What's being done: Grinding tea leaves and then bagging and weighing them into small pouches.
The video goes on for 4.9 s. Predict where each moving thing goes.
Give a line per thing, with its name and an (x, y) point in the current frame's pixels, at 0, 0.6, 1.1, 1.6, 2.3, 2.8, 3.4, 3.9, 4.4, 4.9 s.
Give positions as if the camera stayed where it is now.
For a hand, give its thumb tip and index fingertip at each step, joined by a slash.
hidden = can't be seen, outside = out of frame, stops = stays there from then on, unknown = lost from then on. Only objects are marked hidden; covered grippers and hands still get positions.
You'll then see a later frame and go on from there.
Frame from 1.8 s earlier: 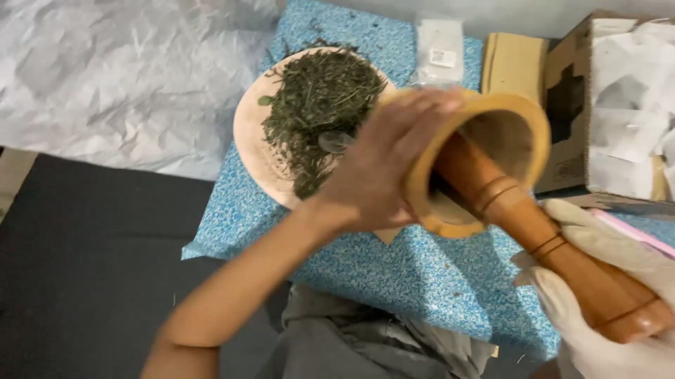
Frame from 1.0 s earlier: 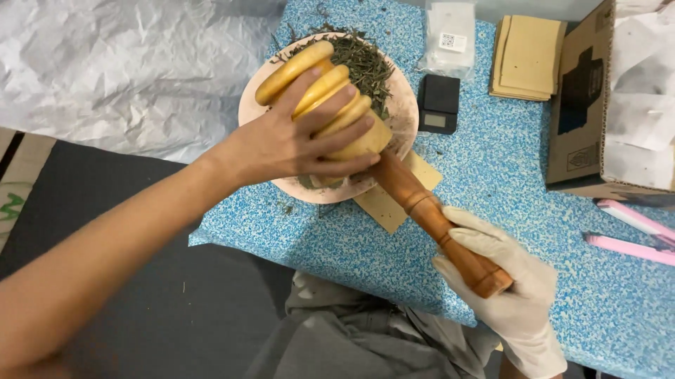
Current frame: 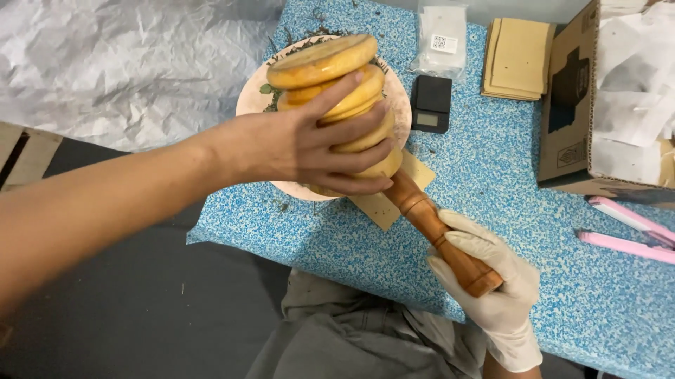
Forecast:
yellow wooden mortar: (335, 111) (333, 91) (459, 107) (543, 119) (540, 109) stops
brown wooden pestle: (435, 226) (412, 223) (551, 234) (614, 100) (633, 113) stops
white tea bag pouch: hidden hidden hidden hidden hidden hidden hidden hidden (440, 60) (456, 112)
left hand: (332, 158)/(394, 177) (332, 119)/(404, 161) (490, 176)/(485, 47) (568, 171)/(509, 74) (438, 54)/(436, 37) (402, 61)/(423, 58) (424, 34)/(427, 34) (431, 44)/(432, 45) (433, 22)/(431, 24) (455, 34)/(464, 28)
right hand: (426, 259)/(449, 237) (398, 254)/(411, 237) (574, 263)/outside (634, 70)/outside (651, 105)/outside (520, 219)/(539, 201) (415, 70)/(422, 49) (441, 66)/(430, 73) (454, 76)/(451, 72) (482, 124)/(471, 122)

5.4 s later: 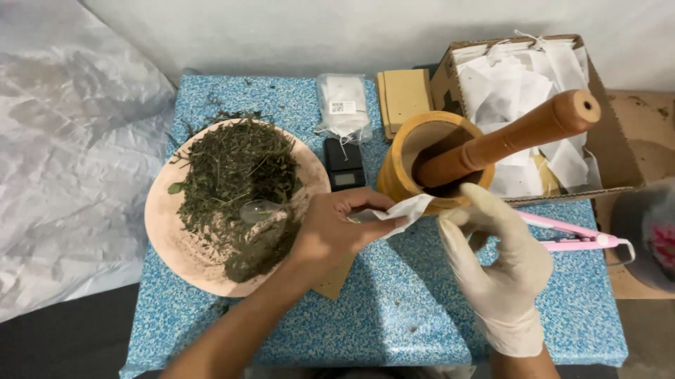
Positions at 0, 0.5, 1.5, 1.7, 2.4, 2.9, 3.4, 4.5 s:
white tea bag pouch: (399, 214) (404, 244) (407, 250) (394, 249) (263, 167) (214, 161) (206, 162) (220, 164)
clear plastic spoon: (274, 210) (274, 210) (274, 210) (274, 210) (270, 207) (267, 205) (311, 202) (306, 223)
left hand: (406, 224)/(402, 209) (401, 250)/(400, 235) (384, 254)/(399, 238) (403, 270)/(416, 220) (292, 160)/(290, 159) (245, 155)/(224, 150) (237, 154)/(216, 155) (244, 156)/(231, 155)
right hand: (445, 221)/(469, 189) (420, 249)/(430, 237) (425, 261)/(427, 252) (415, 266)/(417, 254) (310, 234)/(325, 225) (281, 198)/(280, 191) (308, 205)/(317, 183) (315, 222)/(333, 195)

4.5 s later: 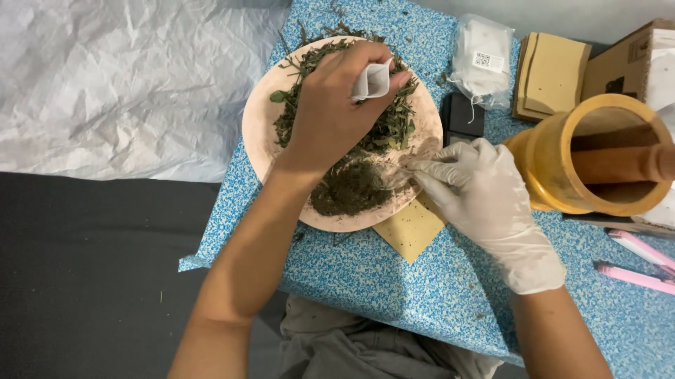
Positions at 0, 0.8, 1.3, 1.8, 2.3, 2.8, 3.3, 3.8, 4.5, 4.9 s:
white tea bag pouch: (372, 81) (414, 129) (426, 140) (433, 145) (378, 86) (381, 86) (378, 83) (405, 115) (409, 118) (413, 119)
clear plastic spoon: (403, 176) (470, 148) (460, 142) (465, 146) (418, 178) (396, 158) (401, 157) (464, 124) (459, 108) (463, 113)
left hand: (407, 80)/(387, 75) (416, 135)/(429, 114) (418, 151)/(437, 128) (431, 157)/(445, 127) (412, 81)/(396, 76) (415, 84)/(393, 79) (410, 79)/(388, 75) (410, 111)/(419, 94) (433, 128)/(427, 99) (429, 131)/(425, 101)
right hand: (418, 179)/(447, 155) (500, 156)/(504, 137) (473, 136)/(488, 127) (566, 164)/(539, 187) (441, 176)/(437, 160) (399, 165)/(447, 147) (425, 167)/(427, 152) (492, 130)/(497, 112) (494, 82)/(539, 124) (493, 85)/(527, 135)

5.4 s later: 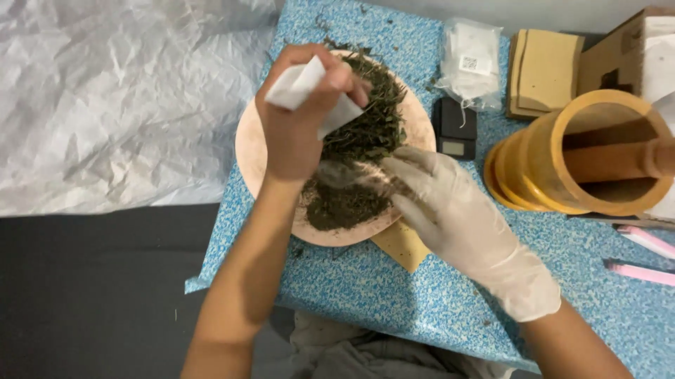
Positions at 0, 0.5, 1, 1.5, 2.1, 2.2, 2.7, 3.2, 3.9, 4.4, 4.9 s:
clear plastic packet of tea bags with QR label: (470, 62) (470, 62) (470, 62) (470, 62) (427, 25) (401, 38) (408, 42) stops
white tea bag pouch: (312, 95) (336, 92) (340, 93) (342, 99) (325, 93) (328, 92) (340, 99) (342, 101) (430, 146) (431, 182) (435, 179)
small black digital scale: (455, 128) (455, 128) (455, 128) (455, 128) (455, 128) (455, 128) (443, 111) (445, 120) (464, 135) stops
left hand: (344, 80)/(339, 72) (372, 86)/(368, 85) (381, 90)/(373, 86) (389, 86)/(381, 88) (370, 85)/(362, 82) (373, 84)/(365, 83) (383, 98)/(373, 90) (386, 96)/(377, 94) (457, 154)/(460, 124) (462, 152)/(488, 145) (446, 164)/(446, 160)
right hand: (393, 203)/(385, 163) (431, 191)/(454, 193) (432, 183)/(459, 188) (435, 124)/(462, 92) (440, 71)/(421, 71) (427, 74)/(410, 76) (439, 122)/(448, 92) (446, 127)/(451, 114) (427, 226)/(424, 195) (441, 209)/(438, 196) (449, 198)/(441, 192)

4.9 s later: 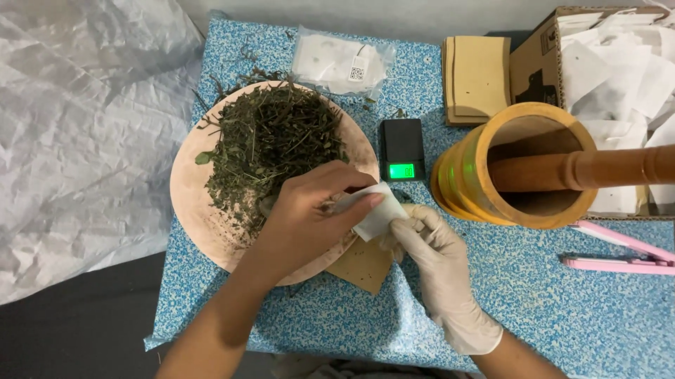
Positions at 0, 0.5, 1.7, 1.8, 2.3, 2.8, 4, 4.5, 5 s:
white tea bag pouch: (374, 212) (365, 182) (406, 133) (402, 132) (402, 132) (402, 132) (404, 134) (459, 250) outside
left hand: (376, 202)/(379, 195) (360, 173)/(361, 161) (394, 121)/(386, 104) (393, 116)/(385, 90) (352, 141)/(354, 112) (354, 147)/(355, 118) (387, 130)/(375, 121) (427, 250)/(429, 255) (539, 296)/(527, 269)
right hand: (396, 224)/(388, 218) (396, 219)/(393, 203) (388, 234)/(383, 216) (387, 234)/(381, 216) (384, 243)/(377, 224) (380, 247)/(375, 226) (381, 253)/(371, 236) (442, 292)/(486, 244) outside

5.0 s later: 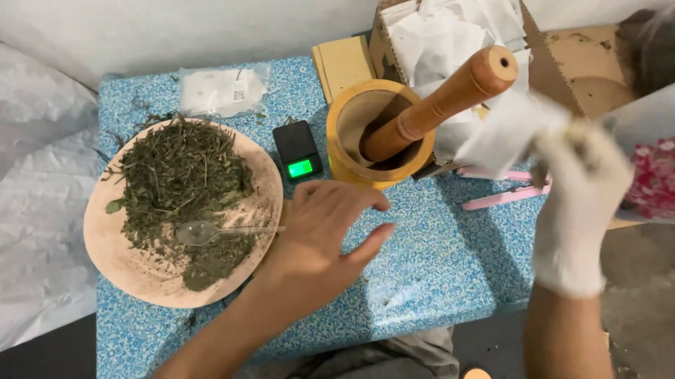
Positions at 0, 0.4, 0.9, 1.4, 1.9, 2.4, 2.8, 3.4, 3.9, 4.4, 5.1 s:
clear plastic packet of tea bags with QR label: (223, 92) (223, 92) (223, 92) (238, 88) (240, 99) (240, 99) (246, 89) (248, 89) (243, 88) (230, 92) (230, 92)
white tea bag pouch: (508, 132) (494, 80) (479, 29) stops
white tea bag pouch: hidden hidden hidden hidden hidden hidden hidden hidden (265, 75) (285, 224) (352, 235)
white tea bag pouch: hidden hidden hidden hidden hidden hidden hidden hidden hidden (268, 264) (372, 275)
left hand: (388, 232)/(386, 214) (297, 194)/(300, 187) (244, 117)/(240, 97) (244, 113)/(234, 64) (243, 125)/(239, 90) (247, 127)/(242, 70) (256, 118)/(246, 68) (256, 115)/(247, 72) (255, 110)/(245, 71) (223, 106)/(201, 57) (352, 240)/(341, 213)
right hand: (535, 140)/(537, 160) (532, 41)/(545, 16) (250, 190)/(221, 153) (270, 95)/(255, 86) (259, 106)/(277, 105) (258, 101)/(274, 98) (278, 88)/(279, 90) (266, 95)/(275, 97) (270, 89)/(286, 91) (309, 229)/(326, 234) (369, 210)/(365, 211)

